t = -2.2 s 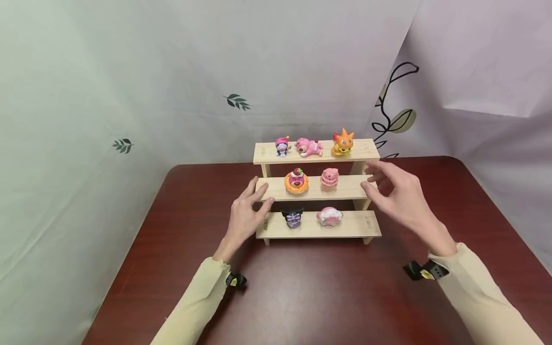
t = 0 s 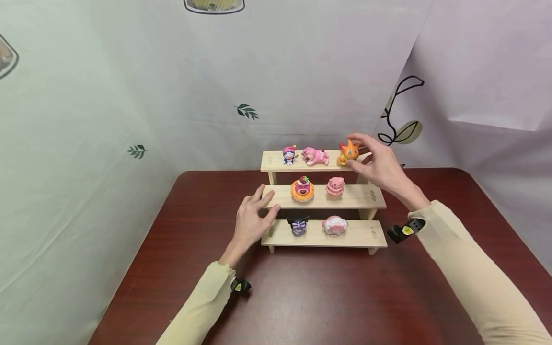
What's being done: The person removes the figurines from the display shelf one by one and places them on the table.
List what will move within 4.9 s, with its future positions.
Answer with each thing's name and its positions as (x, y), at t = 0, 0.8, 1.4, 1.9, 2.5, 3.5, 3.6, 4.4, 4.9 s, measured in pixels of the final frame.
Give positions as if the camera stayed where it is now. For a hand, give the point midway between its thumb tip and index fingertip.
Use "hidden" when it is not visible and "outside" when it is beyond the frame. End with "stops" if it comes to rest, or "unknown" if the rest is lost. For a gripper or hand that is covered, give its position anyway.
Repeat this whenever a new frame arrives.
orange spiky-headed figurine with red tail tip: (348, 152) (347, 156) (343, 165) (338, 179) (330, 202) (311, 242) (308, 247) (289, 274) (282, 280)
right hand: (346, 149) (345, 154) (341, 164) (334, 180) (326, 204) (305, 244) (303, 247) (281, 277) (273, 285)

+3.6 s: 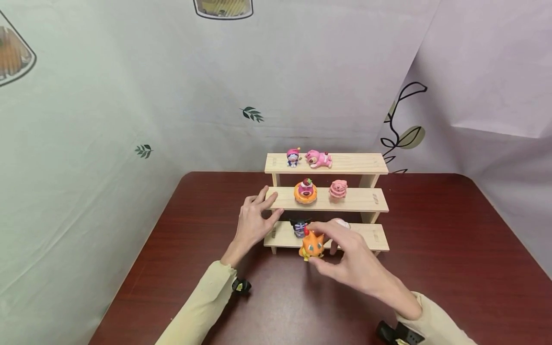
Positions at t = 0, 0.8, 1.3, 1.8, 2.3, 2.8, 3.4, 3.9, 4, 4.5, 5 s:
orange spiky-headed figurine with red tail tip: (311, 246) (292, 274) (284, 280) (277, 279) (273, 279) (272, 282) stops
right hand: (306, 247) (284, 277) (275, 284) (268, 283) (265, 283) (263, 287) (263, 290) (264, 289) (264, 289) (269, 286) (289, 265)

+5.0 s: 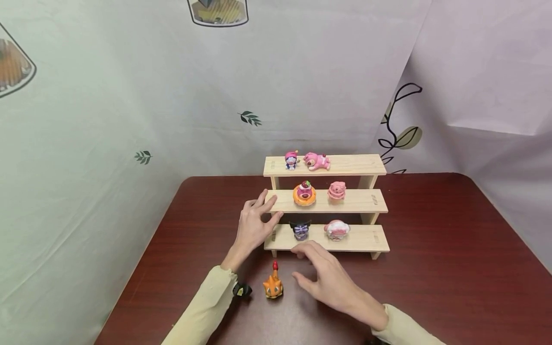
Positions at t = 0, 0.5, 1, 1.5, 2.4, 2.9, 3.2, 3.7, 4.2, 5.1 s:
right hand: (289, 267) (306, 248) (315, 228) (321, 212) (332, 171) (334, 162) (332, 160) (329, 160) (323, 160) (317, 162)

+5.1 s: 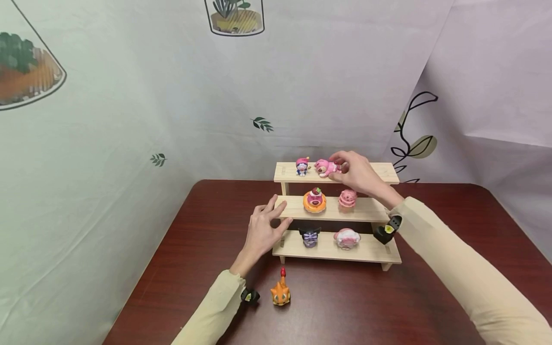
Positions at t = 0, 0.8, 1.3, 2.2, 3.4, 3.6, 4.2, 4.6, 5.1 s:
lying pink bear figurine: (327, 168) (327, 169) (328, 168) (328, 170) (329, 187) (329, 189) (328, 204) (326, 217) (320, 232)
right hand: (329, 168) (329, 169) (329, 168) (331, 171) (333, 188) (334, 191) (332, 207) (326, 218) (321, 234)

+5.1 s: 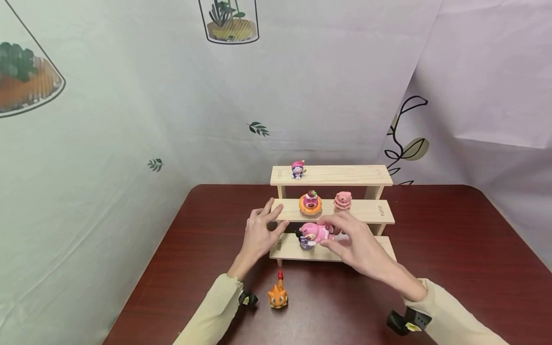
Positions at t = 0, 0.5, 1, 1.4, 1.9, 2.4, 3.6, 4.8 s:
lying pink bear figurine: (315, 233) (313, 243) (310, 255) (309, 264) (307, 273) (306, 278) (302, 288) (300, 294)
right hand: (317, 235) (314, 247) (311, 259) (308, 269) (306, 277) (304, 283) (300, 292) (298, 298)

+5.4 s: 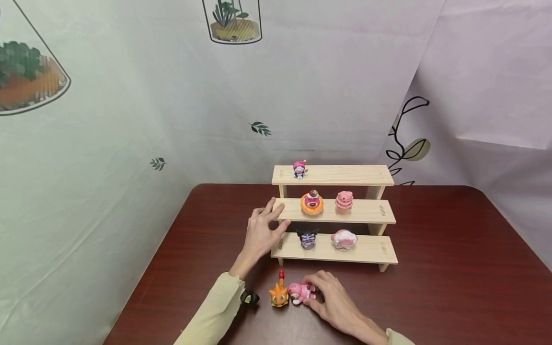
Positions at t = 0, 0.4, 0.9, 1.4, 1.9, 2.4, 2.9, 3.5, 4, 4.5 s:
right hand: (298, 297) (299, 299) (300, 298) (303, 298) (306, 292) (306, 283) (308, 278) (307, 268) (308, 256) (310, 246)

